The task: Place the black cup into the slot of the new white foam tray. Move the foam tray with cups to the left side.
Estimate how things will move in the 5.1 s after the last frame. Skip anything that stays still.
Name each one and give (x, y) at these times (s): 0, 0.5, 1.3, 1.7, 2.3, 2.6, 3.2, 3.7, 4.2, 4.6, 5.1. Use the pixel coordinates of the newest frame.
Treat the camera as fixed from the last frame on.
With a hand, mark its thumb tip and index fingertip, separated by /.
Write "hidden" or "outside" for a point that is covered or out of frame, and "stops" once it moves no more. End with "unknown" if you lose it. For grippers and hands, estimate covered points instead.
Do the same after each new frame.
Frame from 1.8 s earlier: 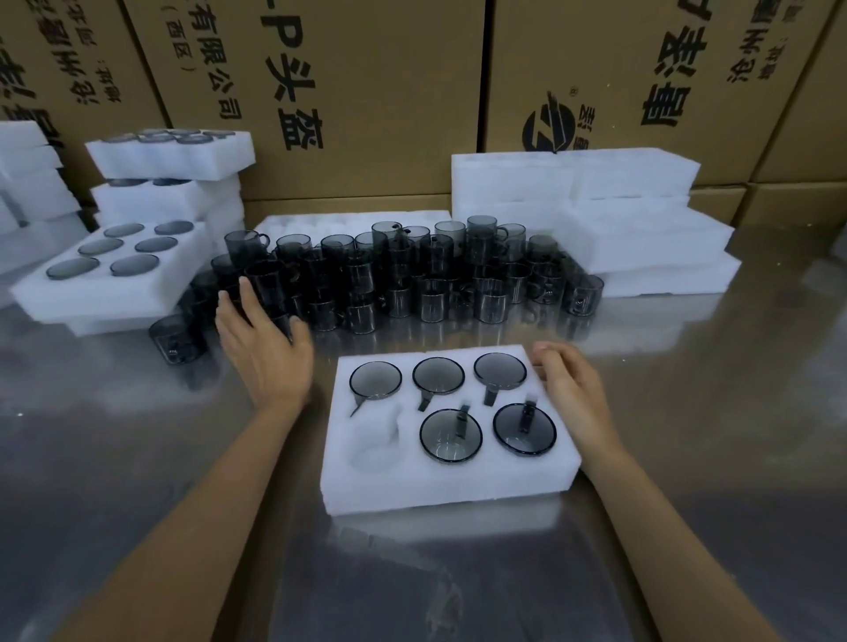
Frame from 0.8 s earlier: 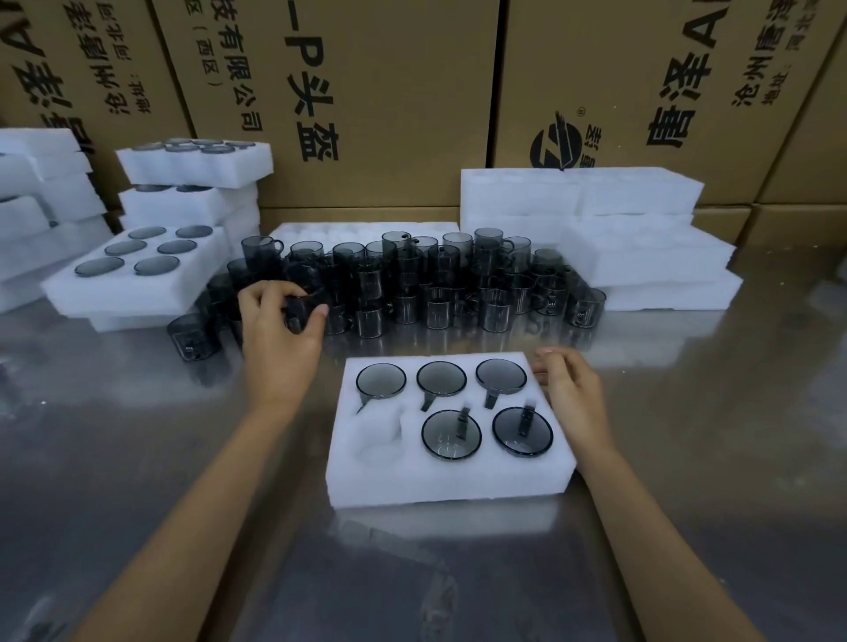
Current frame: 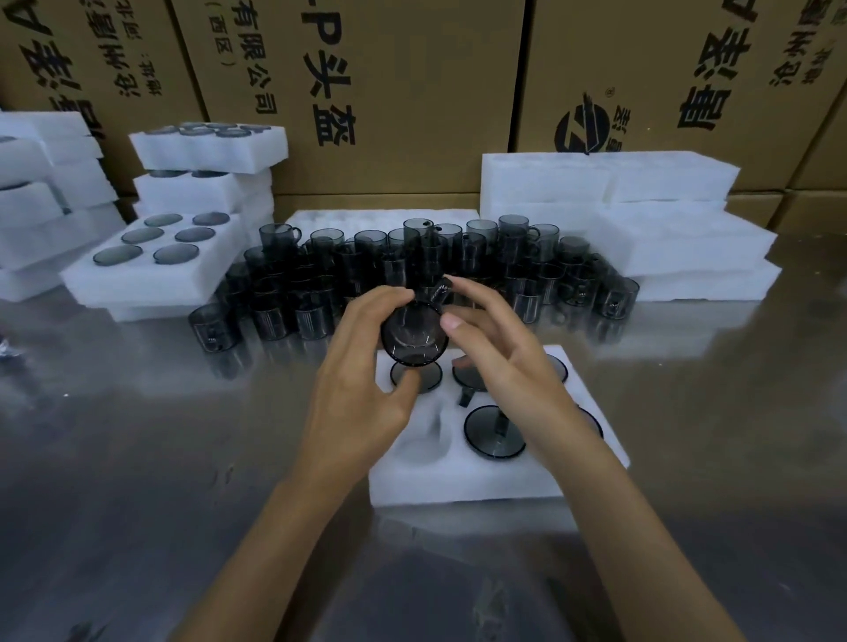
white foam tray with cups: (492, 426) (492, 426) (492, 426) (492, 426) (492, 426) (492, 419) (385, 295) (120, 214) (136, 231) (153, 219) (153, 219)
black glass cup: (414, 332) (423, 395) (419, 428) (420, 433) (421, 436) (422, 428) (318, 326) (136, 202) (149, 224) (159, 215) (159, 215)
left hand: (411, 367)/(411, 293) (437, 430)/(419, 355) (407, 420)/(400, 331) (413, 431)/(424, 364) (422, 428)/(423, 390) (420, 417)/(420, 406) (312, 317)/(309, 298) (115, 200)/(45, 263) (194, 240)/(95, 272) (216, 262)/(124, 256) (476, 349)/(429, 287)
right hand: (444, 317)/(442, 277) (442, 360)/(438, 366) (436, 395)/(444, 390) (437, 411)/(456, 344) (436, 412)/(455, 346) (560, 354)/(583, 386) (565, 347)/(536, 362) (556, 364)/(534, 373) (542, 364)/(525, 376) (541, 365)/(524, 376) (554, 359)/(536, 366)

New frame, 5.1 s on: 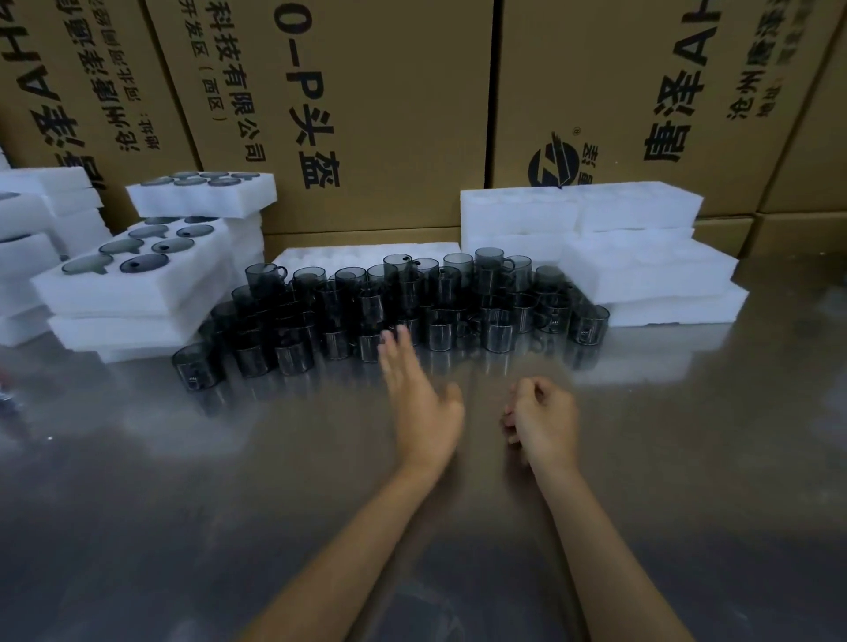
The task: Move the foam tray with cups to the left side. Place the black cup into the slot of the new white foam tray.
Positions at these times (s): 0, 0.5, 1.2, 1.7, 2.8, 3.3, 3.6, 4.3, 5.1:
white foam tray: (646, 262) (646, 262) (643, 267) (609, 191) (471, 456) stops
black glass cup: (372, 308) (372, 308) (372, 308) (372, 308) (372, 308) (373, 308) (391, 301) (441, 364) (431, 382)
left hand: (446, 381)/(399, 323) (515, 402)/(533, 390) (493, 378)/(517, 378) (475, 356)/(489, 350) (393, 384)/(405, 368) (369, 353)/(390, 351) (362, 351)/(377, 346) (410, 358)/(406, 328) (420, 397)/(423, 412)
right hand: (524, 389)/(506, 397) (600, 340)/(629, 314) (607, 262)/(601, 295) (601, 280)/(599, 285) (501, 358)/(493, 369) (365, 316)/(369, 300) (384, 309)/(388, 300) (420, 394)/(442, 336) (434, 405)/(449, 338)

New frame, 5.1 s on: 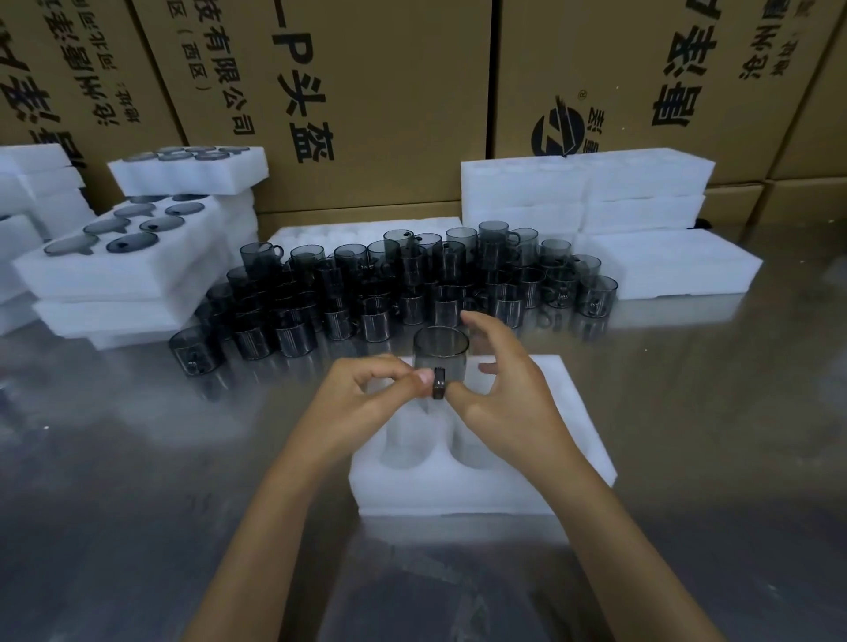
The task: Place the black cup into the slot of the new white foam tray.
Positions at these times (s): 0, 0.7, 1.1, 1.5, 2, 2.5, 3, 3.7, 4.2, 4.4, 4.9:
black glass cup: (441, 359) (401, 358) (403, 371) (404, 383) stops
black glass cup: (331, 282) (331, 282) (331, 282) (331, 282) (331, 282) (331, 282) (334, 281) (333, 290) (345, 289) (396, 304) (446, 345)
left hand: (432, 374)/(435, 390) (420, 388)/(397, 327) (411, 377)/(405, 335) (403, 388)/(408, 353) (398, 373)/(392, 349) (340, 357)/(339, 327) (344, 311)/(333, 277) (343, 293)/(324, 289) (364, 303)/(347, 301) (410, 329)/(390, 318) (422, 350)/(414, 300)
right hand: (445, 382)/(459, 313) (445, 381)/(422, 345) (440, 391)/(422, 343) (436, 394)/(422, 361) (477, 348)/(460, 333) (571, 345)/(553, 333) (564, 371)/(544, 361) (568, 371)/(542, 362) (568, 344)/(555, 336) (548, 333)/(531, 316) (482, 338)/(484, 324)

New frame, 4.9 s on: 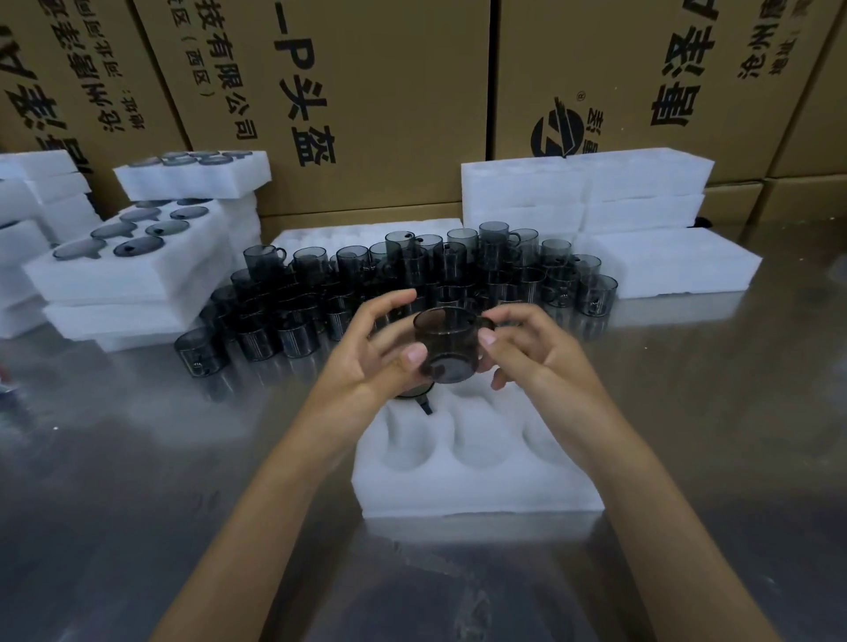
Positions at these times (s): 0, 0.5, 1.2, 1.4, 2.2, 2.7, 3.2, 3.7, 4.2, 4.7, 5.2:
black glass cup: (447, 344) (459, 350) (480, 365) (480, 364) (472, 381) stops
black glass cup: (414, 270) (414, 270) (414, 270) (414, 270) (414, 270) (414, 270) (418, 262) (415, 254) (474, 301) (476, 326) (514, 328)
left hand: (424, 349)/(415, 300) (453, 381)/(440, 321) (471, 380)/(464, 318) (465, 380)/(462, 315) (473, 385)/(460, 353) (462, 387)/(459, 354) (412, 273)/(407, 249) (417, 265)/(413, 262) (470, 291)/(455, 274) (505, 342)/(470, 276) (535, 363)/(501, 301)
right hand: (483, 337)/(484, 323) (469, 359)/(490, 366) (492, 342)/(498, 342) (489, 346)/(498, 343) (486, 373)/(487, 351) (518, 352)/(516, 342) (544, 343)/(536, 345) (553, 345)/(541, 346) (556, 348)/(543, 349) (491, 321)/(482, 314) (532, 323)/(528, 289)

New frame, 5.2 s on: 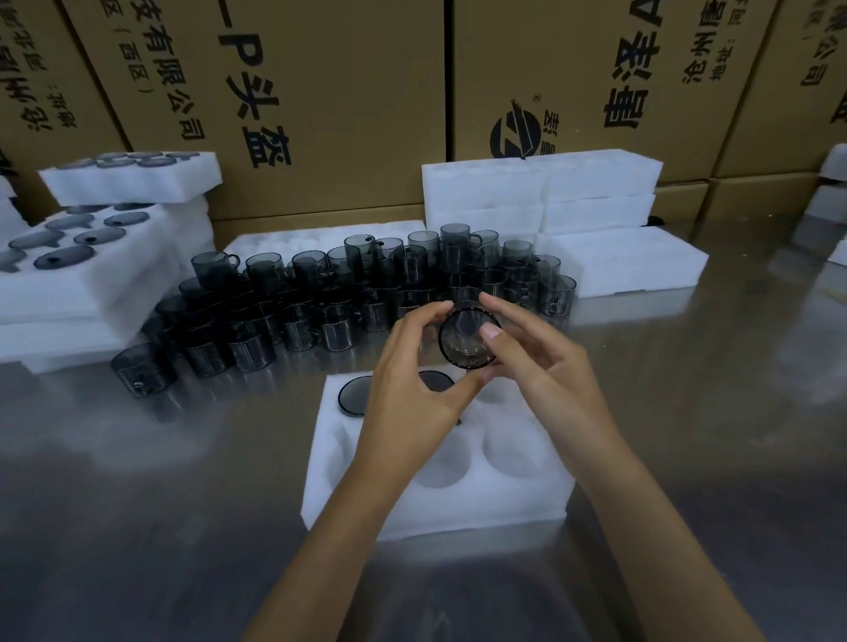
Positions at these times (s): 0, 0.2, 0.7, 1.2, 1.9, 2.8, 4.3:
black glass cup: (468, 336) (491, 346) (499, 371) (494, 384) stops
black glass cup: (414, 263) (414, 263) (414, 263) (414, 263) (414, 263) (415, 265) (474, 370)
left hand: (491, 370)/(456, 307) (508, 380)/(475, 323) (508, 393)/(488, 330) (485, 389)/(481, 373) (478, 389)/(482, 378) (408, 276)/(403, 244) (478, 408)/(445, 313)
right hand: (487, 330)/(482, 295) (507, 322)/(504, 311) (510, 335)/(500, 364) (505, 369)/(501, 354) (523, 359)/(512, 383) (536, 349)/(527, 378) (498, 352)/(485, 335)

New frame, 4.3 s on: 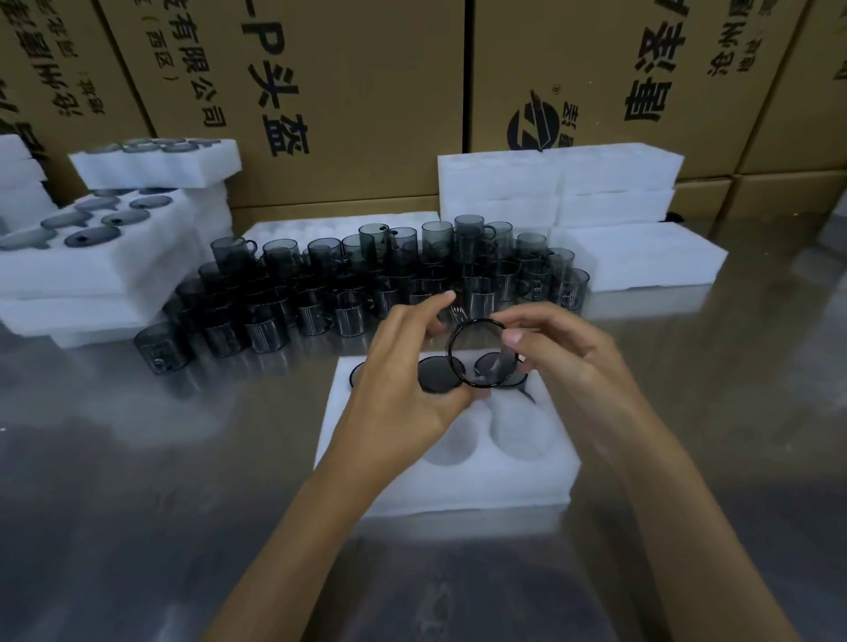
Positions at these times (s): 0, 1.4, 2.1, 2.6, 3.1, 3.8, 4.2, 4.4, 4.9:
black glass cup: (483, 352) (522, 430) stops
black glass cup: (404, 245) (404, 245) (404, 245) (404, 245) (408, 252) (448, 325) (433, 352) (440, 363) (445, 419)
left hand: (485, 391)/(456, 296) (505, 412)/(490, 376) (486, 377)/(482, 336) (393, 245)/(390, 226) (404, 260)/(402, 251) (440, 362)/(445, 356) (429, 386)/(406, 293) (440, 402)/(425, 312) (446, 460)/(442, 381)
right hand: (507, 336)/(495, 319) (530, 411)/(525, 346) (525, 338)/(521, 334) (551, 320)/(521, 332) (570, 315)/(530, 328) (498, 305)/(492, 303) (458, 365)/(454, 331) (464, 358)/(451, 351) (446, 381)/(457, 405)

